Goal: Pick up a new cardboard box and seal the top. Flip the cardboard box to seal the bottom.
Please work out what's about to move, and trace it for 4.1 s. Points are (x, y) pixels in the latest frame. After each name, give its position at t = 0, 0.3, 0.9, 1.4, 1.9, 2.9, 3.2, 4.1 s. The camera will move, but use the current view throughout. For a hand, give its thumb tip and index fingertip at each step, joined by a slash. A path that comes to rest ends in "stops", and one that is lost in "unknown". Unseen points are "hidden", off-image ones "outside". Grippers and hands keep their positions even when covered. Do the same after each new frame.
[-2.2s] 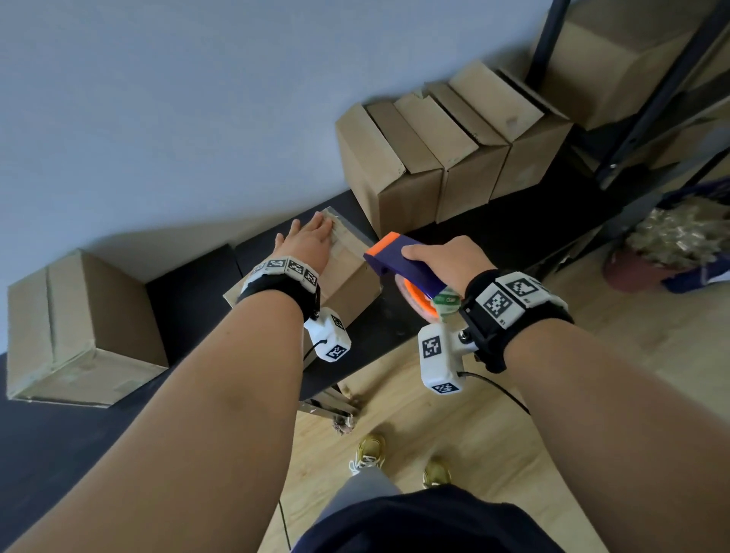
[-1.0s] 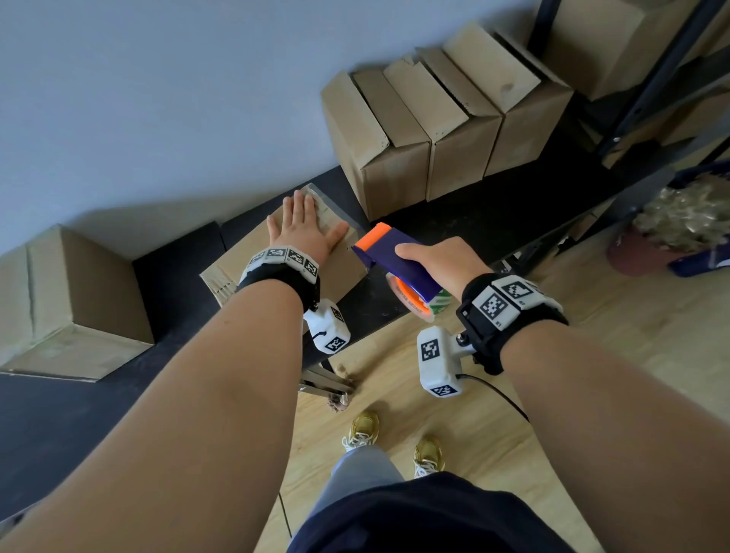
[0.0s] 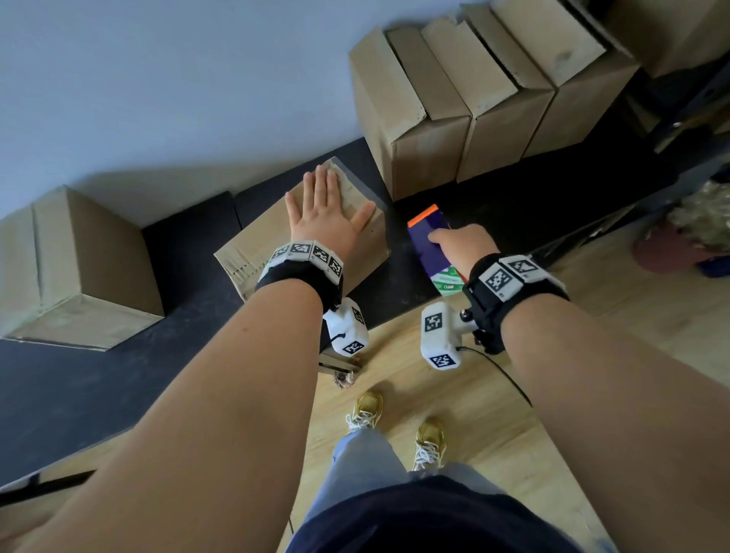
orange and blue tape dispenser: (435, 247) (415, 237) (404, 237) (395, 237) stops
small cardboard box: (306, 234) (304, 234) (304, 231) (300, 233) (304, 220) (309, 209) stops
left hand: (368, 202)/(330, 170) (367, 202)/(330, 170) (378, 211)/(354, 186) (370, 243)/(375, 204) (299, 294)/(317, 258) (263, 257)/(275, 248) (270, 255)/(277, 250) (284, 248)/(277, 257)
right hand: (431, 234)/(443, 250) (420, 252)/(426, 238) (439, 233)/(436, 237) (438, 221)/(434, 221) (381, 212)/(364, 185) (376, 234)/(349, 207) (374, 235)/(350, 215) (345, 232)/(344, 224)

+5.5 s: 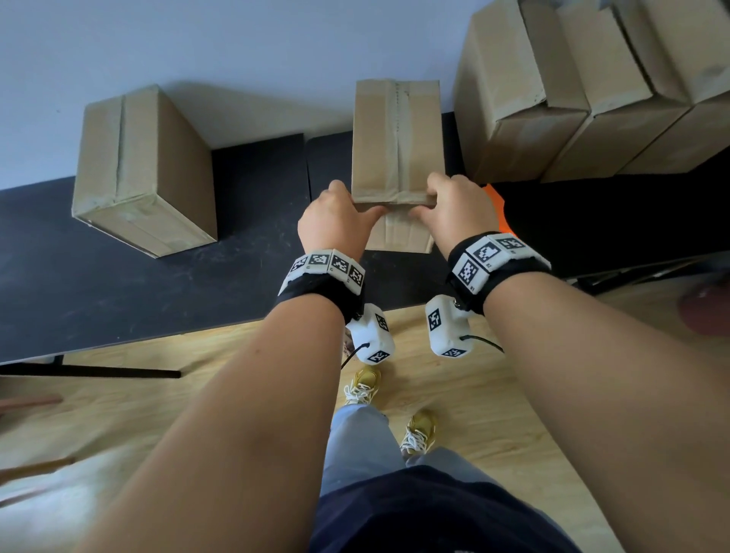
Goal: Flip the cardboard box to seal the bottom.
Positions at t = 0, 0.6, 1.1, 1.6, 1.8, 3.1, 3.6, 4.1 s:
small cardboard box: (397, 163) (397, 164) (396, 158) (373, 181) (371, 183) (368, 176) stops
left hand: (388, 204)/(347, 206) (363, 204)/(351, 209) (370, 175)/(335, 177) (304, 182)/(284, 165) (296, 166)/(291, 153) (448, 158)/(447, 153) (452, 153)/(451, 165) (459, 155)/(466, 138)
right hand: (414, 204)/(432, 200) (446, 202)/(433, 187) (433, 222)/(415, 200) (449, 167)/(469, 136) (447, 173)/(451, 163) unknown

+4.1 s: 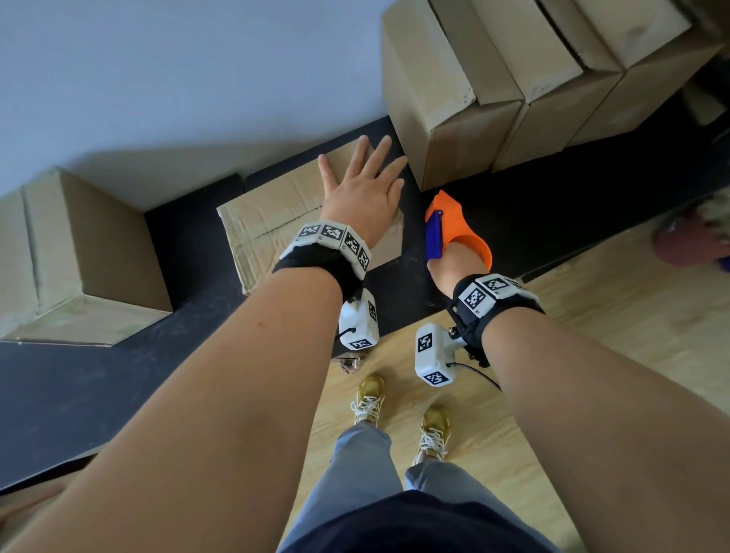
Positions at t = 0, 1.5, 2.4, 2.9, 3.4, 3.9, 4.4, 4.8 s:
orange and blue tape dispenser: (453, 231) (424, 236) (397, 234) (394, 224) (397, 223) (394, 231) (416, 269) (443, 301)
small cardboard box: (310, 217) (353, 232) (353, 232) (353, 232) (358, 220) (329, 209) (321, 217) (322, 217)
left hand: (398, 179)/(403, 156) (355, 145)/(362, 149) (345, 116)/(347, 125) (361, 124)/(360, 137) (352, 132)/(346, 138) (353, 142)/(362, 139) (361, 177)/(375, 156) (360, 177)/(373, 157)
right hand: (433, 254)/(440, 203) (434, 158)/(436, 188) (421, 189)/(440, 216) (419, 189)/(437, 218) (424, 192)/(440, 221) (421, 188)/(440, 221) (429, 209)/(446, 240) (449, 242)/(463, 261)

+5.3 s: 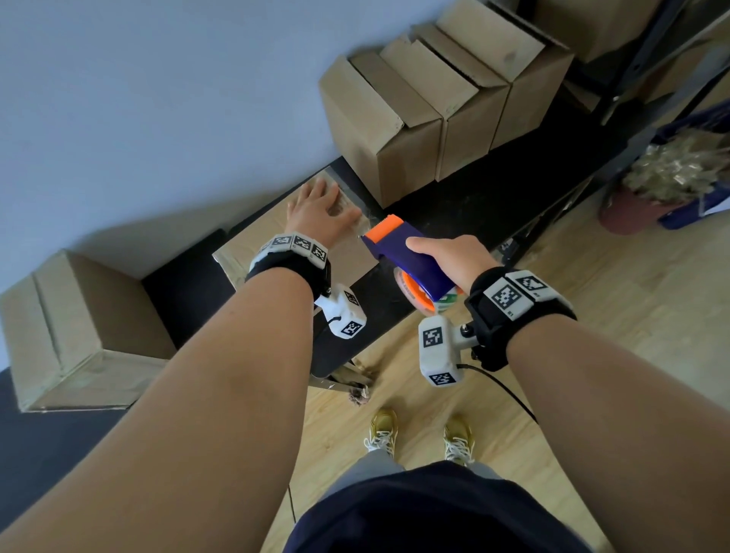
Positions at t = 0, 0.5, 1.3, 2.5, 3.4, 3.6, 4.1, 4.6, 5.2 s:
orange and blue tape dispenser: (409, 262) (405, 259) (410, 245) (444, 268) (416, 220) (413, 226) (410, 260) stops
small cardboard box: (299, 239) (296, 243) (297, 244) (298, 246) (298, 243) (297, 242) (303, 217) (321, 217) (330, 215)
left hand: (355, 207)/(336, 183) (360, 212)/(333, 184) (361, 213)/(333, 183) (360, 212)/(333, 184) (371, 228)/(332, 185) (372, 231)/(336, 186) (341, 243)/(358, 201) (300, 272)/(310, 246) (298, 276)/(297, 247)
right hand: (409, 241)/(425, 257) (404, 237)/(426, 250) (403, 221)/(412, 237) (437, 247)/(456, 261) (415, 251)/(418, 234) (426, 236)/(427, 235) (408, 201)/(394, 191) (399, 218)/(369, 207) (396, 223)/(373, 225)

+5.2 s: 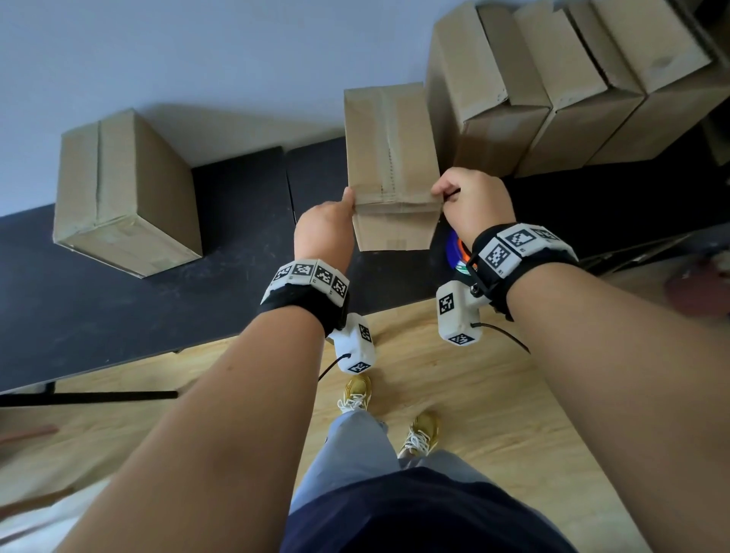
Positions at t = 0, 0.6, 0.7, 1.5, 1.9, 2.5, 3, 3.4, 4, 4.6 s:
small cardboard box: (392, 165) (392, 163) (391, 164) (391, 163) (390, 162) (390, 163) (390, 164) (353, 167) (218, 181) (191, 171)
left hand: (337, 216)/(347, 187) (346, 200)/(348, 184) (349, 207)/(352, 190) (362, 198)/(343, 196) (361, 202)/(343, 188) (358, 200)/(346, 189) (346, 205)/(348, 190) (300, 203)/(311, 194) (152, 225)/(151, 219) (141, 195)/(143, 175)
right hand: (456, 201)/(432, 193) (444, 201)/(435, 197) (443, 200)/(433, 199) (443, 199)/(437, 202) (398, 204)/(430, 191) (430, 207)/(436, 206) (444, 202)/(443, 184) (400, 188)/(398, 184) (242, 199)/(238, 192) (234, 179)/(235, 166)

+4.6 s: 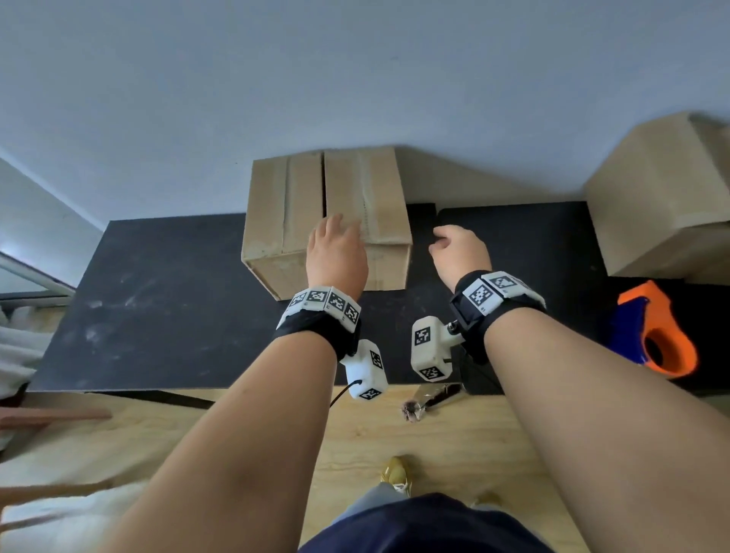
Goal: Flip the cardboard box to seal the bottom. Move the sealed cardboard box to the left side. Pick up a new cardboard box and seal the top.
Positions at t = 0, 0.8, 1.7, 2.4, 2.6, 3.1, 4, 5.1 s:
orange and blue tape dispenser: (650, 331) (661, 318) outside outside outside outside (725, 236) (688, 196)
small cardboard box: (367, 217) (344, 214) stops
small cardboard box: (662, 196) (662, 196) (676, 192) (609, 204) (596, 226) (598, 233) stops
left hand: (352, 239)/(353, 220) (569, 291)/(576, 259) (711, 235)/outside (646, 252)/(666, 213) (633, 269)/(650, 235) (726, 167)/outside (617, 200)/(632, 200) (557, 124)/(562, 134)
right hand: (438, 240)/(433, 226) (628, 328)/(645, 333) outside outside outside outside outside/(724, 237) (701, 169)/(713, 194)

